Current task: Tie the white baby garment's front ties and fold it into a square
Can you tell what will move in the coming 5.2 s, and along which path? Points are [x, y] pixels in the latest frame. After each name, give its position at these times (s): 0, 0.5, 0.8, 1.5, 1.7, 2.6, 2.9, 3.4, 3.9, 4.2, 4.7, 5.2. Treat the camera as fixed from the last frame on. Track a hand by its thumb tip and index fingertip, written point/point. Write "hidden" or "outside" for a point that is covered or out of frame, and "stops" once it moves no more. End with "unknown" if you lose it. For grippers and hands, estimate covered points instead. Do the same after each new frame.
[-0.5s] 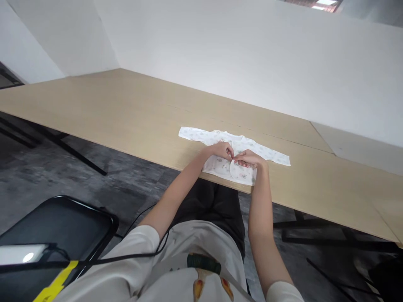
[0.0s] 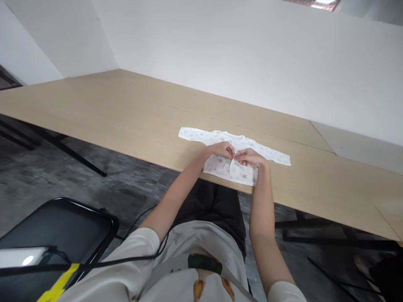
white patterned baby garment: [232, 159] [231, 159] [231, 158] [232, 158] [231, 157] [246, 117] [235, 153] [234, 152] [231, 151] [233, 151] [238, 151] [237, 152]
left hand: [231, 160]/[233, 159] [232, 158]/[235, 154] [231, 158]/[234, 157] [231, 162]/[234, 156] [225, 161]/[229, 147] [202, 97]/[199, 96] [185, 141]/[188, 142] [178, 132]/[177, 128] [181, 140]/[179, 136] [197, 134]/[193, 125] [239, 174]/[246, 167] [214, 159]/[218, 156]
right hand: [233, 160]/[234, 160] [232, 161]/[235, 161] [233, 162]/[235, 162] [233, 156]/[236, 155] [261, 138]/[261, 138] [322, 131]/[323, 130] [300, 171]/[296, 168] [299, 162]/[298, 162] [231, 151]/[226, 151] [198, 188]/[193, 184] [200, 224]/[192, 223] [260, 171]/[253, 166]

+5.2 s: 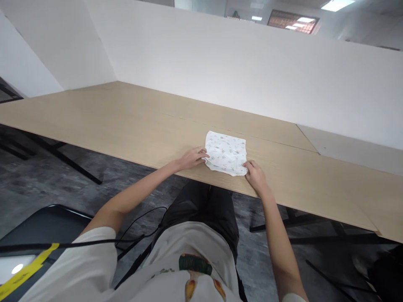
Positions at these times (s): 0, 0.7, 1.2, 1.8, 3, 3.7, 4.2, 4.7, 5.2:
white patterned baby garment: [225, 154] [223, 153] [220, 152] [220, 155] [219, 154] [221, 150] [235, 118] [219, 167] [217, 165]
left hand: [205, 161]/[209, 158] [205, 133]/[212, 127] [202, 135]/[206, 132] [203, 140]/[203, 134] [198, 138]/[203, 139] [203, 134]/[203, 135] [207, 79]/[200, 79] [194, 146]/[193, 142] [176, 132]/[173, 131]
right hand: [248, 171]/[242, 166] [249, 152]/[248, 151] [244, 150]/[243, 149] [239, 150]/[242, 146] [244, 148]/[242, 149] [246, 143]/[248, 145] [285, 109]/[288, 114] [252, 157]/[264, 158] [266, 156]/[271, 157]

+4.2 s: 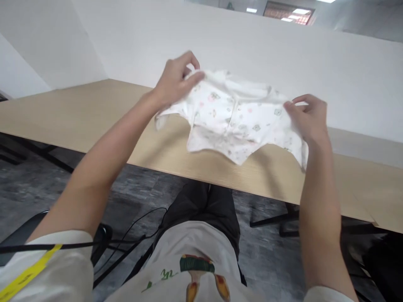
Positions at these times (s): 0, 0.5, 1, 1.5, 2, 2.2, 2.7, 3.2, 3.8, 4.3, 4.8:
white patterned baby garment: [233, 115] [218, 165] [216, 163] [219, 156] stops
left hand: [203, 74]/[195, 73] [192, 145]/[190, 140] [173, 131]/[169, 130] [218, 139]/[218, 139] [221, 141]/[221, 140] [219, 140]/[220, 141] [221, 138]/[222, 140] [220, 143]/[221, 142] [220, 147]/[218, 149] [221, 146]/[221, 148] [223, 143]/[223, 144]
right hand: [285, 104]/[287, 109] [251, 154]/[263, 154] [266, 152]/[270, 154] [230, 144]/[231, 144] [226, 141]/[224, 142] [223, 141]/[223, 143] [225, 141]/[223, 142] [224, 148]/[224, 149] [222, 150]/[223, 151] [223, 149]/[227, 150] [222, 148]/[228, 149]

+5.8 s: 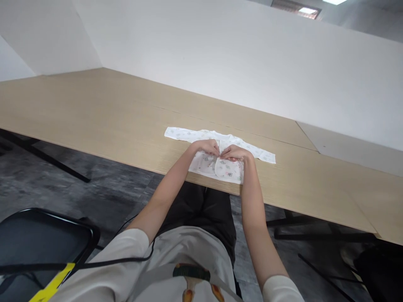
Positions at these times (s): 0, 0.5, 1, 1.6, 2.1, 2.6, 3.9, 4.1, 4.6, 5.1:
left hand: [218, 157]/[217, 159] [211, 137]/[214, 138] [220, 140]/[222, 141] [220, 139]/[223, 138] [224, 138]/[225, 138] [222, 136]/[223, 138] [219, 147]/[223, 146] [219, 146]/[223, 145] [219, 146]/[222, 142] [215, 152]/[218, 155]
right hand: [220, 160]/[222, 159] [226, 140]/[227, 141] [224, 142]/[224, 145] [226, 141]/[224, 142] [222, 140]/[223, 141] [223, 139]/[225, 141] [225, 149]/[228, 151] [226, 151]/[226, 151] [224, 149]/[224, 150] [218, 153]/[224, 156]

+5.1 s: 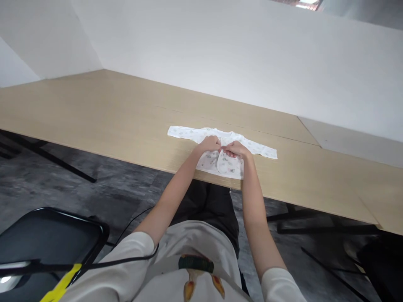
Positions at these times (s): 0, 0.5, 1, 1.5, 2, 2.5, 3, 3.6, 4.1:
white patterned baby garment: [221, 154] [222, 153] [222, 154] [222, 153] [222, 154] [222, 154] [220, 154] [221, 153] [228, 139]
left hand: [217, 149]/[219, 152] [220, 155]/[222, 155] [221, 156]/[223, 156] [221, 155]/[223, 154] [222, 154]/[225, 152] [221, 156]/[223, 153] [218, 160]/[219, 150] [189, 125]/[188, 124] [185, 122]/[182, 120]
right hand: [220, 150]/[226, 153] [223, 157]/[229, 158] [225, 157]/[228, 158] [225, 156]/[225, 157] [221, 157]/[224, 158] [221, 158]/[227, 158] [219, 156]/[228, 158] [263, 147]/[265, 148] [282, 147]/[286, 150]

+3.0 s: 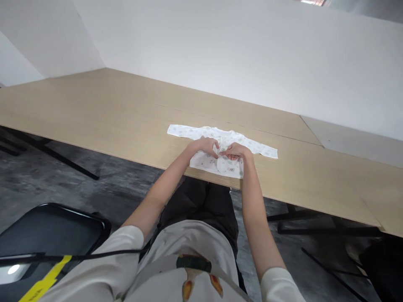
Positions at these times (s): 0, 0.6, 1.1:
white patterned baby garment: [220, 153] [220, 151] [227, 138]
left hand: [217, 158]/[218, 149] [188, 124]/[188, 122] [184, 121]/[181, 119]
right hand: [218, 155]/[227, 156] [264, 146]/[266, 147] [282, 146]/[286, 149]

